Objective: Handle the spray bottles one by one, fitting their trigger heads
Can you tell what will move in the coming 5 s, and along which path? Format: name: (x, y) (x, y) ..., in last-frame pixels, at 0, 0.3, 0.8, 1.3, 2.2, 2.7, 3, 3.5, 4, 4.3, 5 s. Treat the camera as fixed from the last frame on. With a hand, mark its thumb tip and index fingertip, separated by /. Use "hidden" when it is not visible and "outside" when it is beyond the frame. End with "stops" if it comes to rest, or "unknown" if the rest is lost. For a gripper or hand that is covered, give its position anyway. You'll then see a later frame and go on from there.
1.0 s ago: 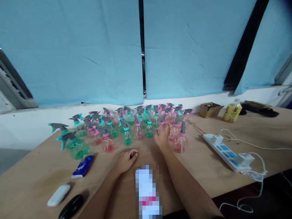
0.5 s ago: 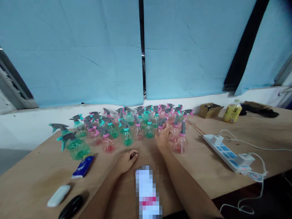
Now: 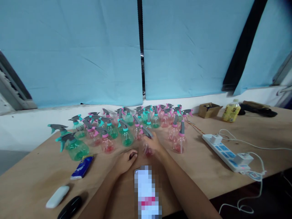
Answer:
pink spray bottle with grey trigger head: (148, 144) (146, 150) (146, 150) (146, 150) (145, 149) (145, 147) (153, 136) (159, 131) (162, 128) stops
right hand: (144, 136)/(141, 133) (142, 143)/(138, 142) (142, 143)/(139, 142) (142, 143)/(138, 141) (141, 143)/(137, 141) (141, 139)/(138, 139) (150, 132)/(152, 126) (157, 131)/(162, 126) (159, 133)/(164, 124) (158, 133)/(164, 123) (163, 130)/(174, 122)

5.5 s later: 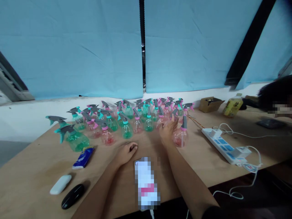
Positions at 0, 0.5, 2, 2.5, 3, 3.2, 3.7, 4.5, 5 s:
pink spray bottle with grey trigger head: (174, 122) (169, 123) (149, 135) (143, 142) (143, 142) (143, 142) (143, 142) (143, 142) (144, 138)
right hand: (164, 124)/(173, 115) (164, 123)/(173, 115) (146, 128)/(144, 124) (139, 137)/(136, 137) (140, 137)/(136, 137) (139, 137)/(135, 136) (140, 136)/(138, 136) (141, 136)/(137, 136) (141, 131)/(139, 127)

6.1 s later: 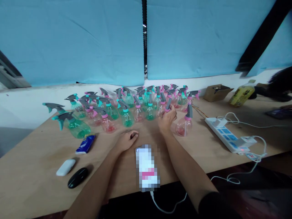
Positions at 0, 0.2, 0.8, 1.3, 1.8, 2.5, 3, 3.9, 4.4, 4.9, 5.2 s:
pink spray bottle with grey trigger head: (185, 123) (185, 123) (185, 123) (185, 123) (185, 123) (185, 123) (186, 122) (159, 128) (152, 131) (146, 132) (146, 132)
right hand: (164, 113)/(170, 105) (166, 113)/(172, 105) (166, 113)/(173, 106) (168, 113)/(175, 105) (167, 114)/(176, 105) (174, 118)/(189, 107) (181, 116)/(197, 108) (156, 120)/(156, 121) (148, 126)/(142, 122) (142, 126)/(139, 125) (142, 126)/(138, 126)

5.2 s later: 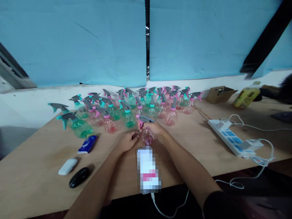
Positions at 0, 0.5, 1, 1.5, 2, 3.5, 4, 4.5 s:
pink spray bottle with grey trigger head: (147, 133) (147, 133) (148, 133) (148, 133) (154, 128) (184, 121) (186, 121) (187, 120)
pink spray bottle with grey trigger head: (109, 122) (109, 122) (109, 122) (109, 122) (107, 122) (114, 122) (120, 124) (129, 124)
left hand: (138, 136)/(140, 134) (138, 136)/(140, 134) (138, 136)/(140, 135) (138, 136)/(140, 134) (114, 124)/(97, 120) (121, 126)/(105, 121) (127, 129)/(114, 124) (133, 131)/(123, 123)
right hand: (143, 127)/(140, 127) (144, 127)/(140, 126) (144, 127)/(139, 126) (144, 128)/(140, 127) (150, 121)/(147, 120) (182, 115)/(191, 109) (182, 115)/(195, 109) (178, 118)/(188, 110)

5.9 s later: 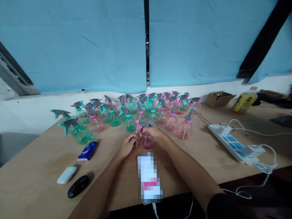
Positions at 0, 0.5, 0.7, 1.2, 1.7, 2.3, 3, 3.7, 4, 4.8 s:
pink spray bottle with grey trigger head: hidden (147, 137) (147, 137) (147, 138) (146, 138) (145, 135) (132, 133) (120, 131) (113, 131) (109, 131)
left hand: (137, 136)/(138, 140) (139, 139)/(139, 139) (138, 139)/(139, 139) (138, 138)/(140, 138) (139, 138)/(140, 138) (138, 139)/(138, 140) (146, 147)/(145, 150) (132, 132)/(137, 136) (127, 132)/(129, 136) (132, 128)/(119, 120)

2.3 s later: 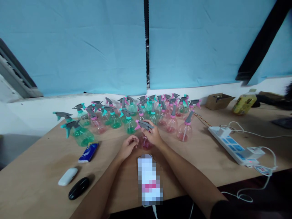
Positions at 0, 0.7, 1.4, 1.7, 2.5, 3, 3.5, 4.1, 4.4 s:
pink spray bottle with grey trigger head: (146, 137) (133, 135) (121, 133) (114, 133) (110, 133) stops
green spray bottle with grey trigger head: (130, 123) (130, 123) (130, 123) (130, 123) (130, 124) (131, 125) (145, 134) (149, 137) (149, 138)
left hand: (139, 141)/(138, 142) (146, 148)/(146, 152) (133, 133)/(138, 138) (128, 133)/(129, 137) (133, 130)/(120, 122) (135, 131)/(124, 123) (143, 143)/(139, 131) (138, 140)/(140, 136) (138, 140)/(140, 137)
right hand: (142, 130)/(142, 124) (135, 136)/(136, 130) (140, 131)/(138, 137) (142, 128)/(140, 134) (141, 129)/(140, 135) (142, 129)/(141, 134) (142, 130)/(143, 120) (143, 132)/(142, 129) (142, 132)/(140, 126)

